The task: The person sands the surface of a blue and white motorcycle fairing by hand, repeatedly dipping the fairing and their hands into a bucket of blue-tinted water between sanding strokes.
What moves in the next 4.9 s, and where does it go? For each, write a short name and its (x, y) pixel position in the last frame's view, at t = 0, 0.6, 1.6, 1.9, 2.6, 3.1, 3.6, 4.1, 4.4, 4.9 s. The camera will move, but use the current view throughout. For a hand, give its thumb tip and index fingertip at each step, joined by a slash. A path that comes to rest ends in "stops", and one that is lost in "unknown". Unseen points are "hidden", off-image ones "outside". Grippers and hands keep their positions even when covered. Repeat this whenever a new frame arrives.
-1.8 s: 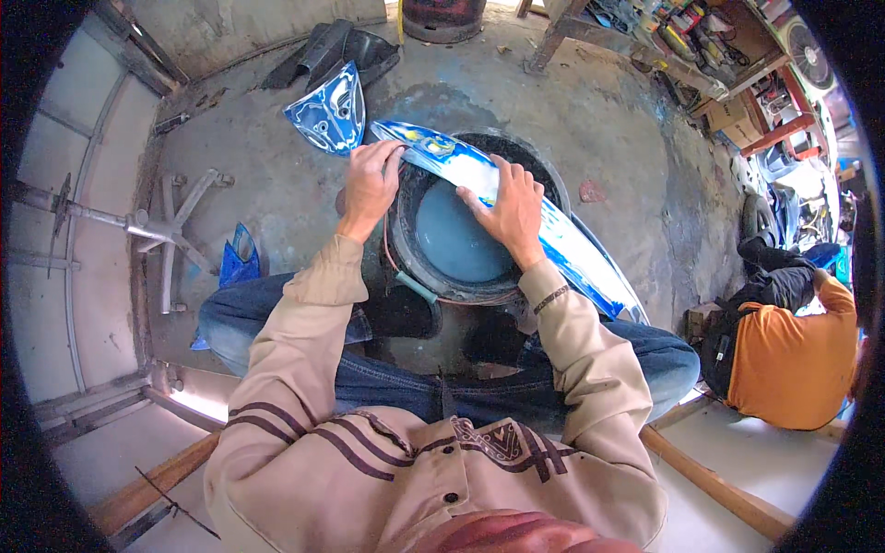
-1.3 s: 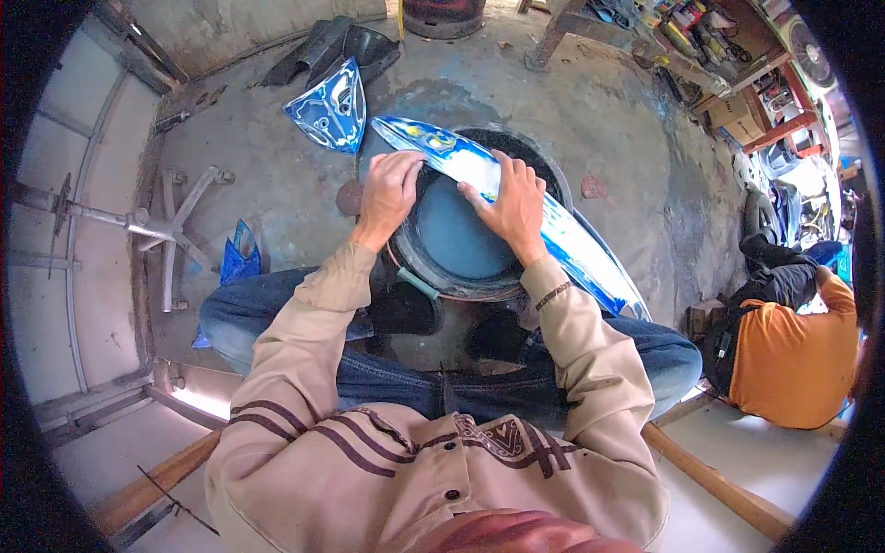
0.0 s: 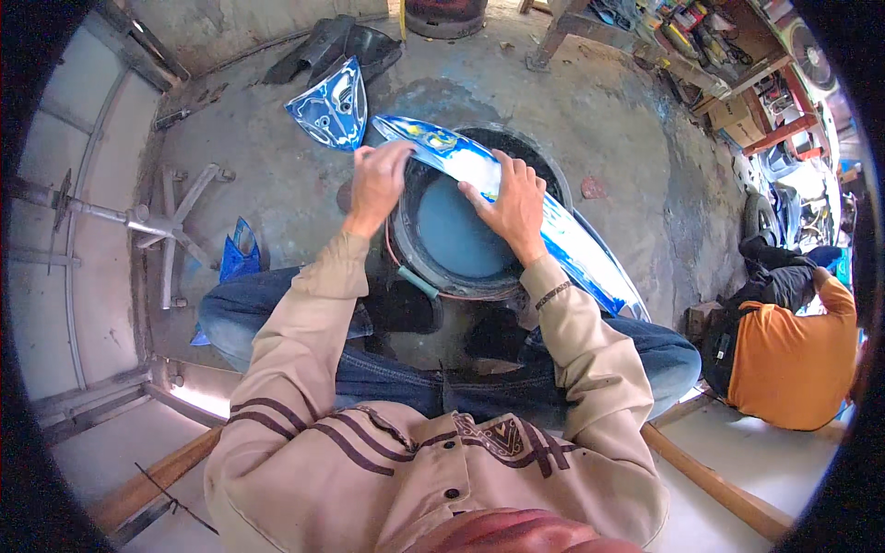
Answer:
small piece of sandpaper: (407, 149) (417, 157) (385, 137) (395, 141) (415, 152) (392, 136) (393, 139) (416, 152) (401, 143) (407, 145)
left hand: (410, 157)/(415, 150) (414, 162)/(421, 154) (389, 144)/(396, 138) (399, 150)/(407, 143) (409, 157)/(419, 150) (396, 145)/(405, 138) (395, 143)/(402, 138) (407, 150)/(414, 147) (396, 147)/(402, 142) (404, 152)/(412, 146)

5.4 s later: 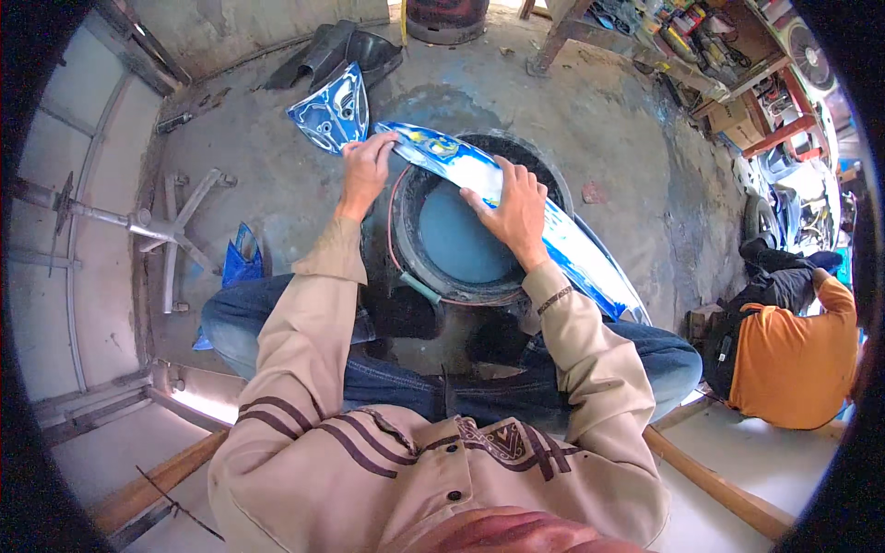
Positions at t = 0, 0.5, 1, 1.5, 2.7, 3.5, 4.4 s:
small piece of sandpaper: (391, 140) (405, 151) (393, 142) (413, 156) stops
left hand: (395, 147)/(402, 141) (398, 158)/(405, 151) (398, 152)/(403, 143) (407, 162)/(413, 153) stops

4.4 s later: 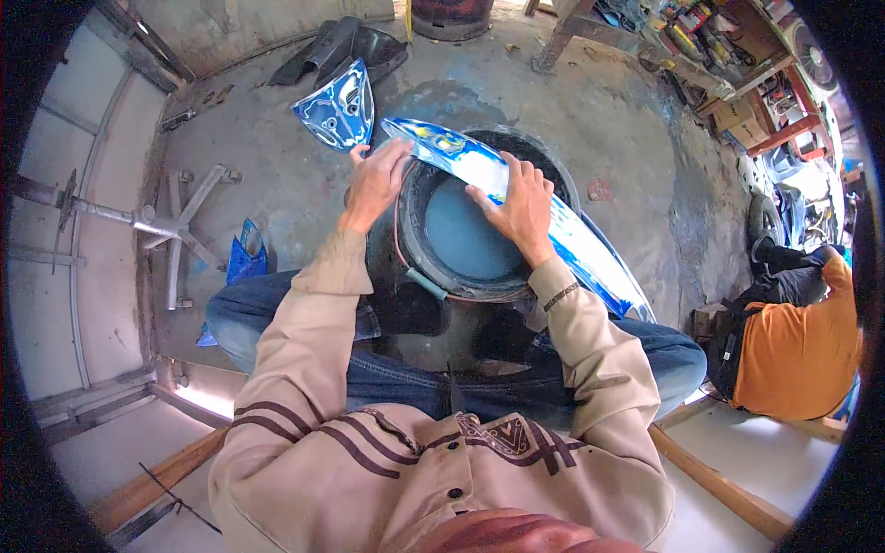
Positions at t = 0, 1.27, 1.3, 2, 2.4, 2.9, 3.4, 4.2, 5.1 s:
small piece of sandpaper: (405, 148) (401, 146) (404, 147) (411, 151) (403, 146) (436, 164) (439, 170) (444, 176) (396, 156)
left hand: (401, 152)/(407, 141) (393, 149)/(400, 139) (394, 148)/(400, 139) (412, 159)/(418, 146) (416, 161)/(422, 148) (433, 173)/(441, 163) (432, 178)/(442, 165) (440, 183)/(449, 171) (407, 142)/(402, 138)

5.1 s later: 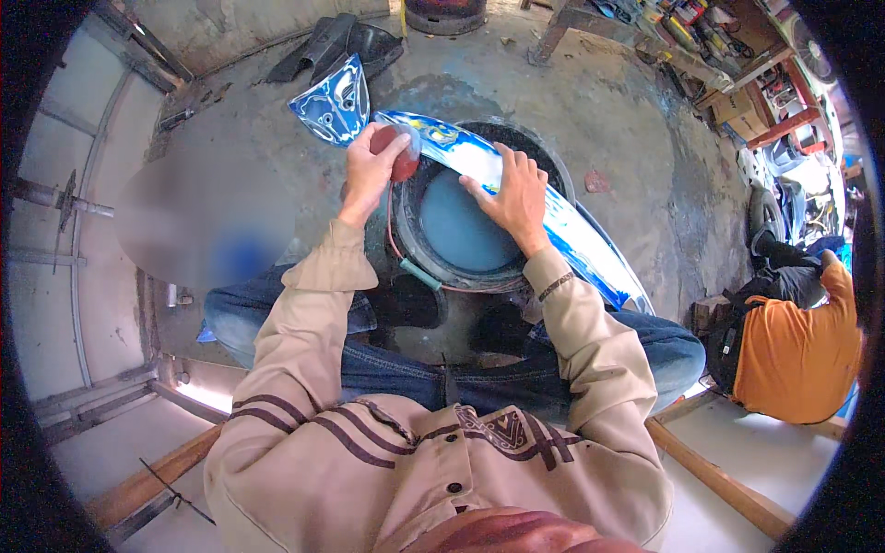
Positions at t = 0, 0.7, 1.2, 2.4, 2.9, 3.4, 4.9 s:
small piece of sandpaper: (396, 149) (419, 154) (432, 164) (430, 160) stops
left hand: (406, 136)/(401, 132) (430, 163)/(432, 153) (428, 174)/(443, 159) (429, 168)/(437, 153) (431, 164)/(437, 152) stops

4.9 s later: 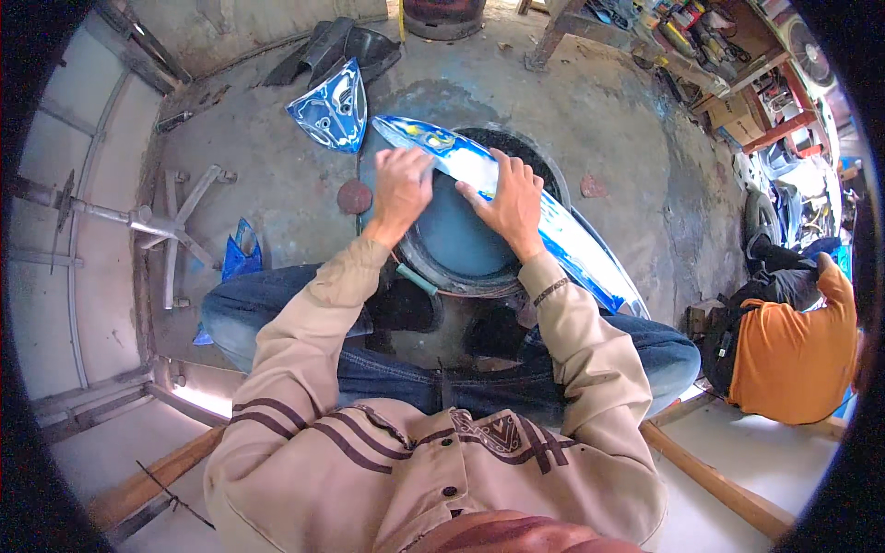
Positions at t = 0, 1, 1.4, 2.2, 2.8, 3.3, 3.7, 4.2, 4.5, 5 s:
small piece of sandpaper: (425, 162) (425, 160) (428, 161) (413, 150) (415, 152) (414, 150) (425, 160) (417, 151) (414, 151) (441, 173)

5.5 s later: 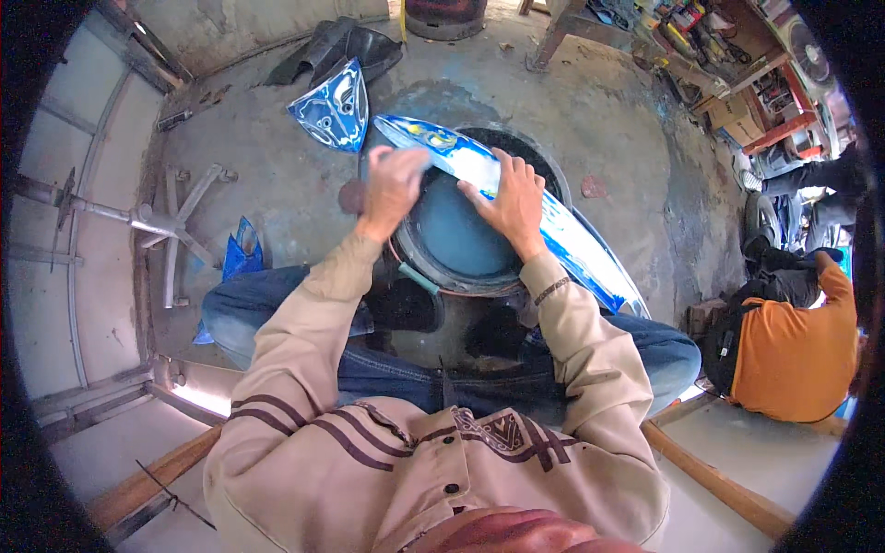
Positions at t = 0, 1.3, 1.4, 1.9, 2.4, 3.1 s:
small piece of sandpaper: (420, 160) (427, 163) (406, 146) (423, 154) (430, 162) (402, 143)
left hand: (417, 170)/(428, 157) (420, 167)/(428, 157) (412, 160)/(419, 148) (419, 162)/(431, 153) (419, 161)/(429, 154) (405, 154)/(413, 144)

